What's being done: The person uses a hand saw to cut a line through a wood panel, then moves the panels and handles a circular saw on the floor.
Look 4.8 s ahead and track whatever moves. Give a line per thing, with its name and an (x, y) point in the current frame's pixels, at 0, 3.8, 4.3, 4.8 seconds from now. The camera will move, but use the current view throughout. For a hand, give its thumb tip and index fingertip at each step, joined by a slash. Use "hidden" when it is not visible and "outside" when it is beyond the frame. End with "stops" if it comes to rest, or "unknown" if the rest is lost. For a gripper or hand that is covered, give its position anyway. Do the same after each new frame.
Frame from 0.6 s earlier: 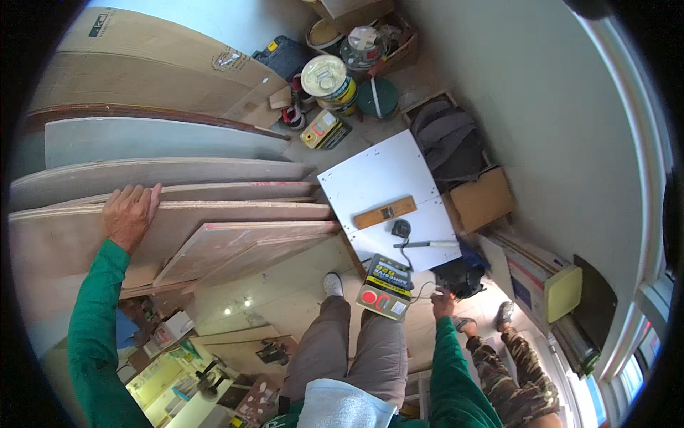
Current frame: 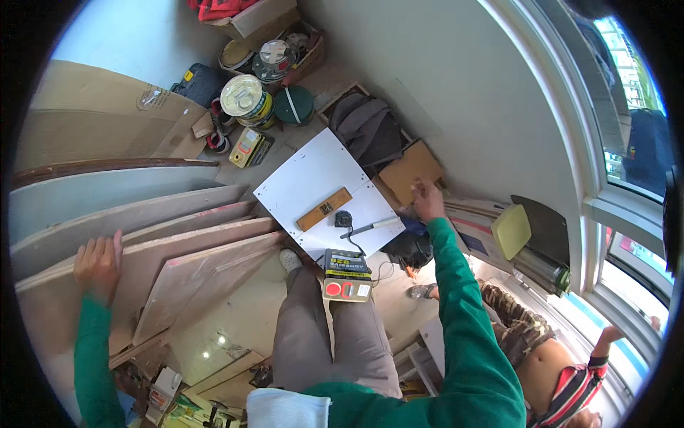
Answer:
hand saw with orange handle: hidden (377, 146) (412, 274) (379, 386)
small brown plywood panel: (222, 292) (222, 292) (222, 292) (221, 277)
left hand: (114, 232)/(107, 251) (72, 259)/(69, 236) (113, 233)/(104, 235) (211, 295)/(191, 284)
right hand: (412, 188)/(416, 177) (386, 158)/(392, 158) (413, 303)/(412, 298) (376, 408)/(378, 403)

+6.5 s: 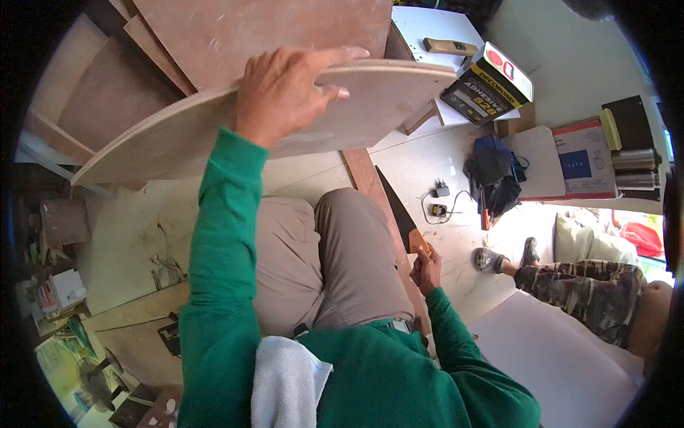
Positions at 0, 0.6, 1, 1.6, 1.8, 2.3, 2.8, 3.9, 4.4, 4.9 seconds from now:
hand saw with orange handle: (407, 225) (463, 208) (501, 135) (460, 96) (459, 100) (447, 157) (449, 149) (451, 149) (447, 124) (448, 99)
small brown plywood panel: (280, 120) (309, 123) (299, 125) (290, 123) (292, 120) (290, 115) (285, 117) (285, 114) stops
left hand: (340, 90)/(358, 50) (388, 90)/(396, 53) (394, 81)/(385, 51) (436, 48)/(408, 46) (438, 46)/(408, 42) (431, 38)/(400, 39) (428, 39)/(399, 40) (413, 61)/(403, 25) (408, 66)/(395, 33) (407, 64)/(396, 32)
right hand: (420, 246)/(418, 242) (455, 260)/(463, 245) (479, 199)/(501, 181) (447, 149)/(470, 129) (446, 147)/(469, 128) (438, 212)/(461, 192) (440, 203)/(463, 183) (443, 210)/(460, 190) (437, 186)/(456, 165) (439, 156)/(456, 137)

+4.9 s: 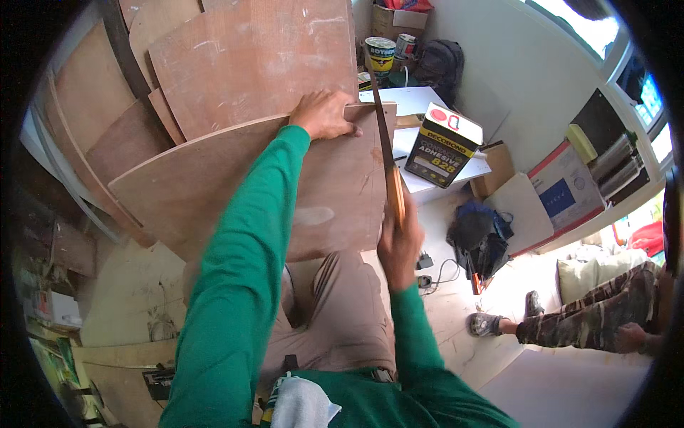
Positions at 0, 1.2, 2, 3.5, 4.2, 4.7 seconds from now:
hand saw with orange handle: (388, 155) (399, 214) (393, 77) (385, 155) (392, 88) (387, 113)
left hand: (357, 134)/(348, 108) (360, 141)/(358, 102) (368, 140)/(364, 107) (357, 141)/(355, 107) (368, 140)/(363, 107) (364, 140)/(353, 114)
right hand: (388, 209)/(401, 188) (399, 269)/(414, 249) (393, 122)/(400, 115) (392, 215)/(405, 194) (393, 152)/(401, 138) (388, 170)/(402, 149)

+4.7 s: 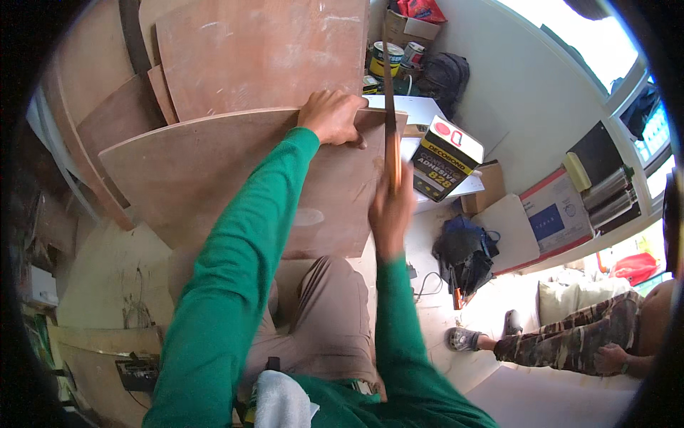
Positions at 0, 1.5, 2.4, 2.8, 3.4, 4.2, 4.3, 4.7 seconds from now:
hand saw with orange handle: (390, 120) (382, 226) (386, 107) (391, 100) (391, 100) (380, 145) (381, 186) (379, 123)
right hand: (384, 179)/(400, 159) (376, 261)/(392, 244) (382, 168)/(395, 153) (388, 163)/(399, 149) (383, 154)/(395, 139) (381, 202)/(393, 186) (382, 243)/(393, 225) (379, 179)/(392, 163)

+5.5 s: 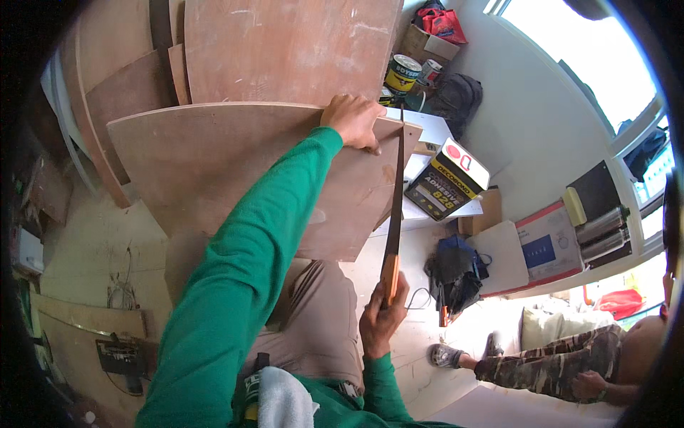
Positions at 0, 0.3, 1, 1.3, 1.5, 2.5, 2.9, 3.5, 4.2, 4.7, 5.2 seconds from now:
hand saw with orange handle: (394, 225) (402, 144) (405, 217) (415, 103) (409, 195) (404, 133) (413, 106) (413, 120) (408, 110) (413, 105) (403, 161)
small brown plywood panel: (271, 180) (271, 177) (242, 172) (235, 177) (241, 171) (271, 177) (277, 176) (274, 181) stops
right hand: (383, 269)/(401, 251) (396, 195)/(409, 183) (398, 262)/(412, 246) (407, 155)/(422, 143) (402, 248)/(420, 231) (395, 184)/(408, 171) (406, 149)/(418, 140) (407, 177)/(421, 165) (402, 165)/(415, 152) (406, 154)/(417, 145) (395, 218)/(407, 205)

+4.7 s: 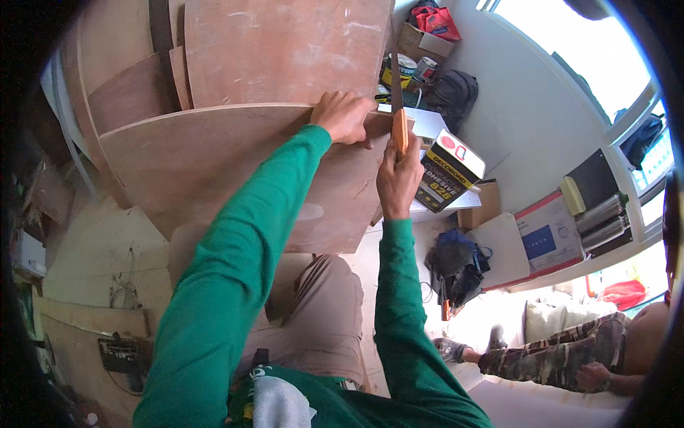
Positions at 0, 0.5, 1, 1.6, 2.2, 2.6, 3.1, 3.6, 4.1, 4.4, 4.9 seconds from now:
hand saw with orange handle: (397, 98) (390, 154) (389, 186) (391, 156) (396, 123) (387, 224) (388, 220) (386, 185) (386, 155) (388, 150) (384, 197)
right hand: (392, 146)/(402, 137) (385, 210)/(396, 197) (384, 238)/(394, 226) (385, 211)/(396, 198) (388, 179)/(399, 166) (378, 271)/(391, 256) (378, 267)/(391, 254) (380, 240)/(391, 227) (380, 206)/(392, 192) (385, 202)/(396, 189) (378, 246)/(390, 231)

